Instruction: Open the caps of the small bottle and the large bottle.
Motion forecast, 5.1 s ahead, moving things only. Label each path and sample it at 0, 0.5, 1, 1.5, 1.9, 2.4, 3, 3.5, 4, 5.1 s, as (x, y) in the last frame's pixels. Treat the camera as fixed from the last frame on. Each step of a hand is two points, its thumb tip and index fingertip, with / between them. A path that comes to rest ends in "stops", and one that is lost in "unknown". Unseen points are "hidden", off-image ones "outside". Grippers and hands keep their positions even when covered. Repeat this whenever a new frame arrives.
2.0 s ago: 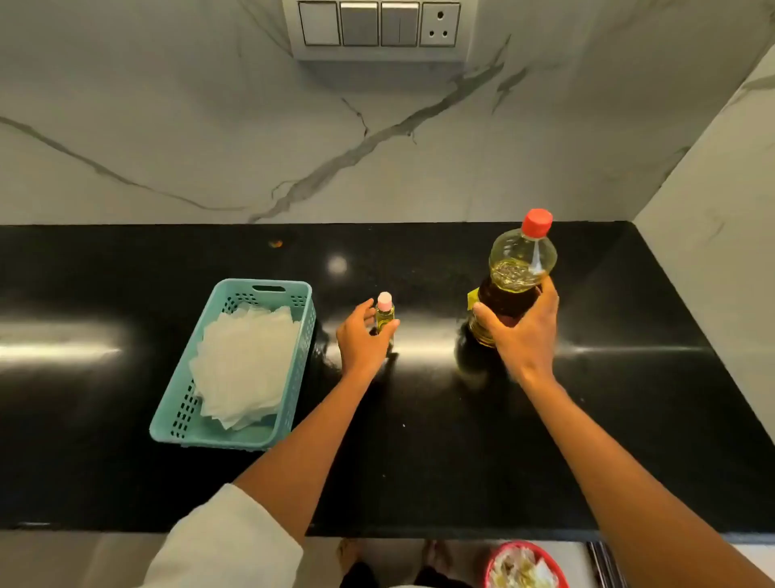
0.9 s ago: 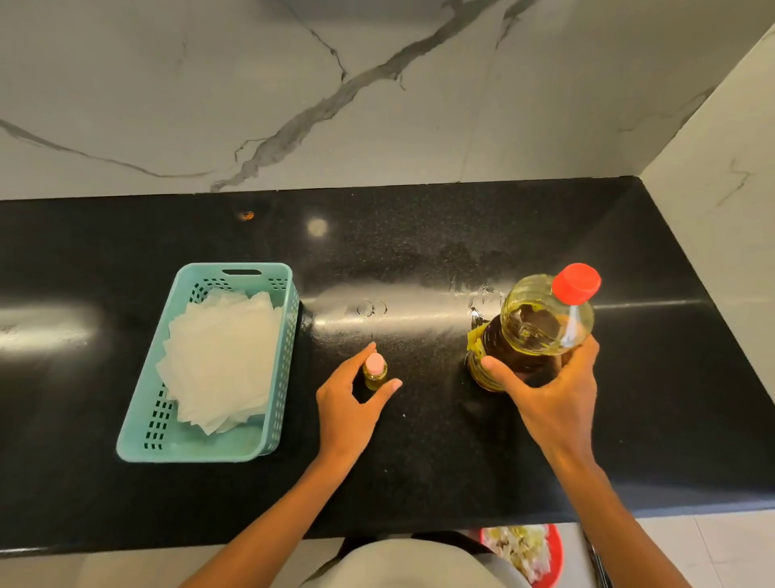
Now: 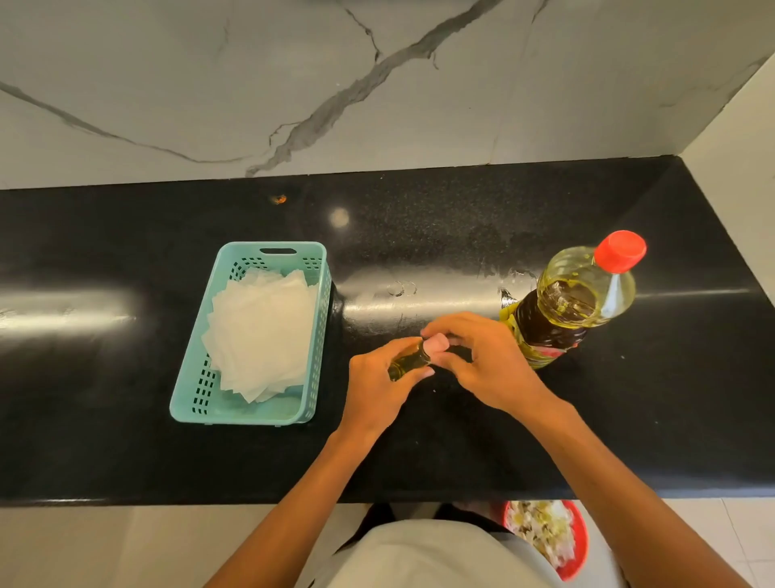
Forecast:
small glass bottle: (409, 360) (404, 364) (407, 362) (404, 364) (404, 359) (391, 334) stops
left hand: (433, 368)/(424, 337) (432, 374)/(417, 342) (432, 372)/(418, 340) (430, 372)/(415, 340) (423, 365)/(410, 337) (408, 343)/(393, 320) (568, 291)/(530, 229) (611, 301)/(572, 241) stops
right hand: (430, 357)/(424, 327) (421, 351)/(424, 326) (422, 343)/(427, 332) (419, 359)/(416, 329) (433, 343)/(428, 327) (430, 356)/(434, 336) (650, 206)/(655, 185) (599, 262)/(607, 233) (627, 283)/(589, 249) (616, 274)/(598, 243)

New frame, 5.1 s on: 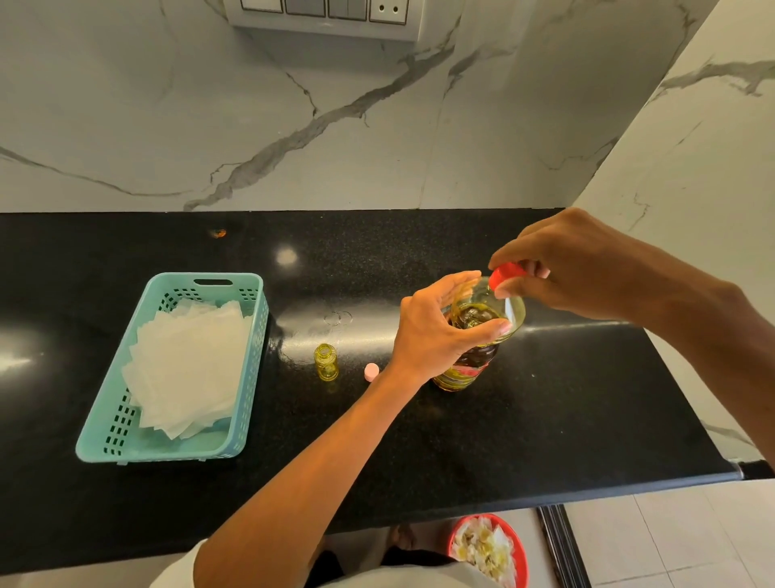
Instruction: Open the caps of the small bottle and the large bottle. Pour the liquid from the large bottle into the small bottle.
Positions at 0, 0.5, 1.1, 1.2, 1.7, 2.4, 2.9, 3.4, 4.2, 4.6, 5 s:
large plastic oil bottle: (475, 332) (475, 335) (478, 333) (479, 332) (474, 331) (459, 321) (468, 294) (477, 285) (494, 265) stops
small glass bottle: (326, 361) (326, 361) (326, 361) (326, 361) (326, 361) (323, 313) (367, 275) (373, 278) (369, 281) stops
red bottle cap: (507, 278) (521, 332) (507, 361) stops
left hand: (503, 321)/(474, 274) (501, 322)/(473, 275) (503, 325)/(473, 271) (442, 316)/(414, 278) (328, 372)/(296, 342) (343, 315)/(328, 294) (383, 286)/(369, 256) (392, 285)/(376, 253) (390, 290)/(376, 259) (388, 289)/(372, 254) (387, 293)/(373, 264)
right hand: (500, 296)/(489, 272) (513, 345)/(518, 334) (499, 358)/(513, 322) (498, 363)/(516, 305) (443, 335)/(494, 290) (425, 315)/(465, 275) (436, 322)/(450, 250) (447, 318)/(453, 245) (466, 312)/(459, 235) (460, 306)/(454, 229) (460, 308)/(456, 229)

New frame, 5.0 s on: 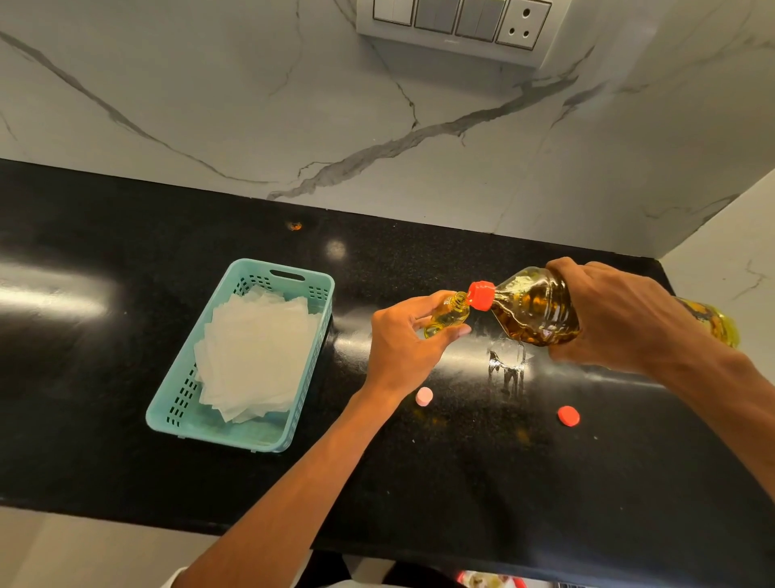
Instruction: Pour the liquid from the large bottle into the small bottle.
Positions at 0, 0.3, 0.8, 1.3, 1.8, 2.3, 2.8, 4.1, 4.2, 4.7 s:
large plastic oil bottle: (591, 313) (592, 314) (593, 313) (592, 313) (593, 312) (594, 313) (595, 317) (540, 362) (531, 364) (522, 367)
small glass bottle: (447, 313) (447, 315) (444, 317) (444, 317) (444, 318) (446, 319) (446, 322) (442, 320) (445, 321) (424, 325)
left hand: (468, 325)/(457, 292) (467, 326)/(456, 293) (464, 328)/(454, 294) (465, 328)/(455, 289) (463, 329)/(456, 295) (467, 329)/(459, 294) (465, 332)/(459, 297) (458, 331)/(452, 298) (462, 332)/(456, 302) (438, 338)/(430, 304)
right hand: (545, 358)/(553, 272) (552, 364)/(557, 277) (550, 363)/(554, 275) (548, 363)/(551, 277) (545, 359)/(548, 277) (542, 356)/(545, 275) (541, 358)/(544, 276) (504, 389)/(513, 307) (493, 390)/(508, 312) (490, 364)/(536, 317)

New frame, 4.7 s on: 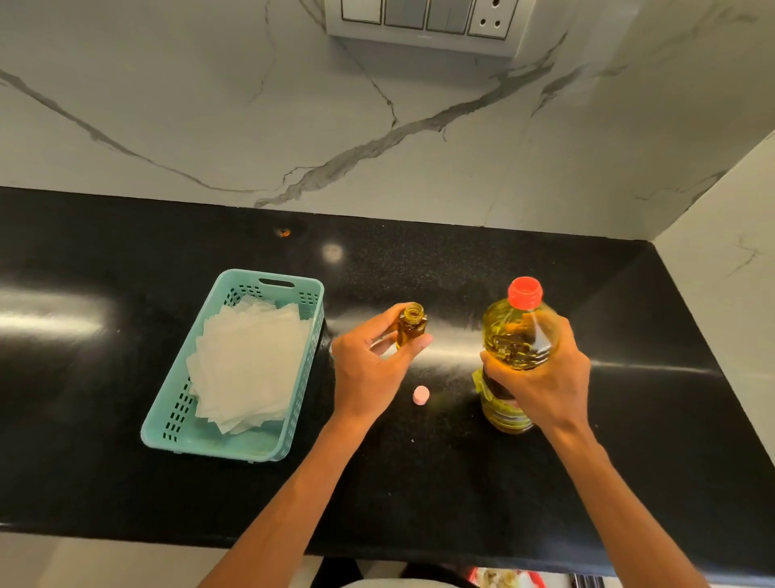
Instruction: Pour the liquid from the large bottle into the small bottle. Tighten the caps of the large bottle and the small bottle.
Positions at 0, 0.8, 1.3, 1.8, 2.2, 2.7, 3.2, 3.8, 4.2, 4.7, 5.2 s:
large plastic oil bottle: (515, 360) (530, 360) (521, 364) (514, 360) (519, 359) (532, 357) stops
small glass bottle: (411, 325) (363, 377) stops
red bottle cap: (566, 405) (566, 405) (566, 405) (574, 408) (623, 304) (590, 306) (583, 305) (584, 311) (588, 309) (581, 324) (587, 310)
left hand: (427, 336)/(416, 303) (377, 390)/(366, 357) (449, 369)/(422, 324) (578, 366)/(536, 298) (585, 358)/(547, 300) (593, 355)/(557, 305) (583, 350)/(548, 300) (585, 351)/(553, 300) (579, 352)/(552, 304) (584, 353)/(557, 308) (582, 351)/(553, 303)
right hand: (481, 359)/(525, 309) (500, 352)/(555, 322) (577, 404)/(586, 383) (570, 405)/(568, 388) (615, 318)/(599, 284) (563, 311)/(590, 303) (566, 296)/(582, 311) (568, 320)/(581, 306) (582, 313)/(574, 292) (542, 305)/(592, 324) (560, 324)/(597, 316)

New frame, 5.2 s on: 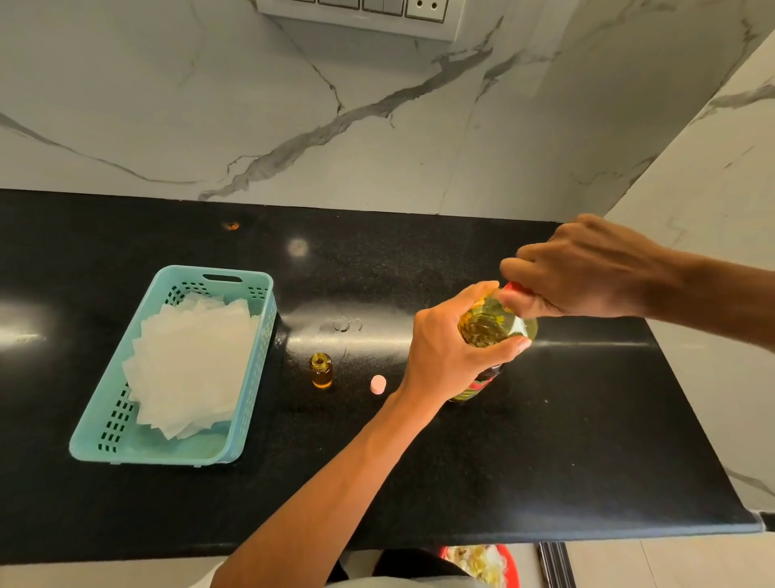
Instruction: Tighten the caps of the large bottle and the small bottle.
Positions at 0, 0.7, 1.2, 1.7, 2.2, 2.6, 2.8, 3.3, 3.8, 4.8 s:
large plastic oil bottle: (484, 339) (483, 339) (488, 339) (479, 313) (462, 246) stops
small pink cap: (378, 384) (378, 384) (378, 384) (378, 384) (378, 384) (378, 384) (377, 384) (326, 352) (316, 357) (317, 357)
red bottle cap: (517, 289) (514, 279) (524, 293) (514, 256) (490, 178) stops
left hand: (522, 330)/(496, 286) (525, 332)/(499, 288) (517, 339)/(490, 278) (453, 299)/(438, 267) (339, 295)/(350, 277) (330, 370)/(303, 333) (334, 385)/(305, 346) (334, 377)/(323, 352) stops
right hand: (496, 305)/(534, 295) (504, 301)/(518, 292) (472, 376)/(518, 339) (445, 328)/(491, 301) (434, 260)/(478, 235) (381, 382)/(388, 353) (373, 399)/(371, 366) (330, 358)/(318, 342) (291, 380)/(320, 345) (294, 382)/(309, 338)

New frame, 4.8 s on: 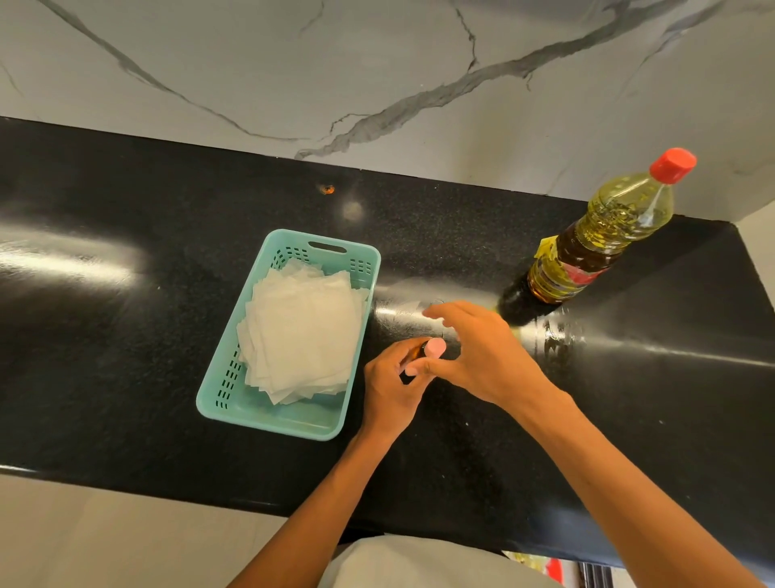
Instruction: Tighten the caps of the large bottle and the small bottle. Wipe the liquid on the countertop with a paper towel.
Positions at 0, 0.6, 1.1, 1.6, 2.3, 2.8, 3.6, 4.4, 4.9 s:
small glass bottle: (415, 359) (422, 359) (422, 359) (419, 366) (429, 362) (445, 331) (467, 237) stops
small pink cap: (435, 348) (434, 349) (434, 347) (432, 348) (440, 350) (453, 319) (477, 218) stops
white paper towel: (303, 331) (303, 331) (303, 331) (303, 331) (303, 331) (303, 331) (316, 335) (316, 314) (308, 305)
left hand: (438, 361)/(431, 338) (442, 366)/(435, 338) (442, 363)/(438, 339) (435, 367)/(437, 344) (431, 377)/(433, 330) (419, 348)/(435, 308) (349, 256)/(342, 251) (321, 255)/(311, 246) (285, 267)/(270, 246)
right hand: (411, 371)/(422, 324) (426, 368)/(416, 345) (429, 351)/(436, 333) (420, 341)/(450, 353) (440, 348)/(448, 365) (429, 338)/(440, 321) (463, 261)/(514, 238) (379, 292)/(390, 263) (344, 283)/(346, 270)

